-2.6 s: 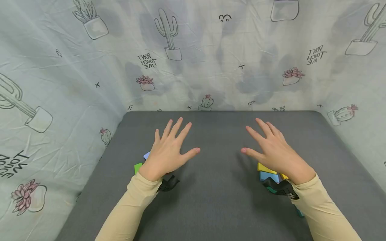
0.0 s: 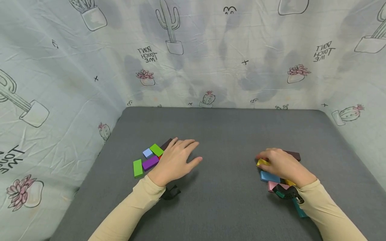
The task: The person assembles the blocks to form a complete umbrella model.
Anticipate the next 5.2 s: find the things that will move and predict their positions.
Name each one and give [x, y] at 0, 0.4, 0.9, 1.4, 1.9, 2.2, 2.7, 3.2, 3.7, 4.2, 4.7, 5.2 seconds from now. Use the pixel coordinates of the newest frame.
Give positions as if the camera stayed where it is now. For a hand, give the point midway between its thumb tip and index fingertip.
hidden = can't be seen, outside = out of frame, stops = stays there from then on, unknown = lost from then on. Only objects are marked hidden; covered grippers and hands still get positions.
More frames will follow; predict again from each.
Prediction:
short yellow block: [262, 163] [260, 159] [237, 162] [225, 162] [216, 170] [214, 171] [215, 177] [214, 178] [212, 185] stops
left hand: [198, 152] [199, 154] [203, 160] [204, 161] [205, 163] [206, 166] [210, 176] [210, 179] [210, 184] stops
right hand: [257, 164] [253, 158] [230, 156] [219, 164] [213, 172] [212, 174] [213, 183] [213, 185] [211, 192] [232, 168] [249, 157] [256, 158]

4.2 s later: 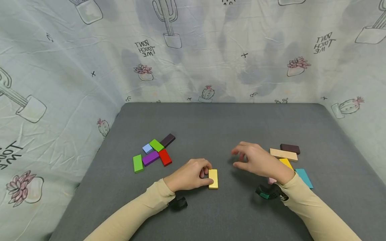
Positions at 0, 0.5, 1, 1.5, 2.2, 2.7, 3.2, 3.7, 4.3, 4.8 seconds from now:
light blue rectangular block: [270, 170] [270, 170] [270, 170] [270, 170] [265, 165] [263, 163] [242, 157] [223, 157] [221, 156] [217, 157]
right hand: [232, 162] [248, 151] [255, 152] [263, 166] [261, 167] [258, 164] [239, 154] [220, 155] [216, 154] [214, 156]

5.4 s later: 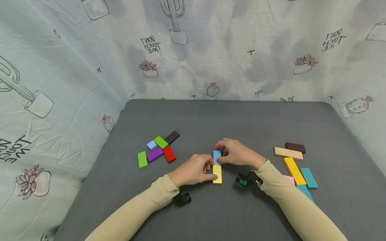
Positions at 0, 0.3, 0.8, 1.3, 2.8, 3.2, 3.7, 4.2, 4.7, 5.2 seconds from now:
right hand: [215, 157] [215, 157] [214, 157] [215, 157] [214, 157] [214, 158] [215, 157] [238, 145] [291, 142] [300, 148]

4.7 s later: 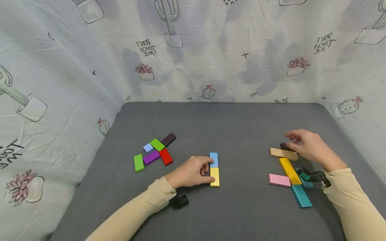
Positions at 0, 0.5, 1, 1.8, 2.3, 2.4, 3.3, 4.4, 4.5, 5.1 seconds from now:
dark brown block: [286, 147] [290, 147] [290, 143] [286, 142] [272, 137] [265, 137] [227, 141] [214, 144] stops
right hand: [286, 142] [295, 148] [293, 145] [286, 143] [271, 138] [264, 138] [226, 142] [213, 144] stops

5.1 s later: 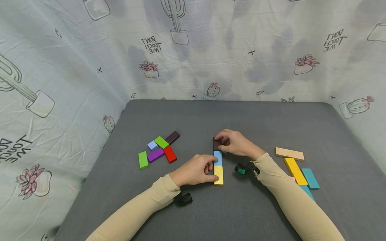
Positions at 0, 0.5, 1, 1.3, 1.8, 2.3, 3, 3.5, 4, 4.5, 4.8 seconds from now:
left hand: [217, 171] [217, 172] [217, 172] [217, 172] [217, 172] [217, 172] [217, 172] [215, 153] stops

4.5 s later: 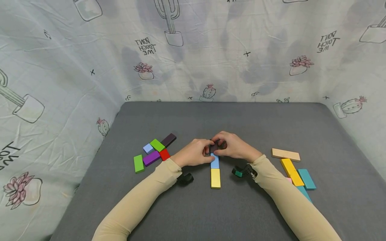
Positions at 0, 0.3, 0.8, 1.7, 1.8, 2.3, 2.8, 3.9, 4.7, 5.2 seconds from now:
long natural wood block: [286, 155] [286, 155] [286, 155] [283, 153] [283, 153] [281, 152] [258, 143] [220, 132] [205, 134] [204, 136]
right hand: [211, 148] [211, 148] [236, 142] [281, 154] [283, 154] [284, 156] [261, 145] [224, 133] [209, 134] [208, 135]

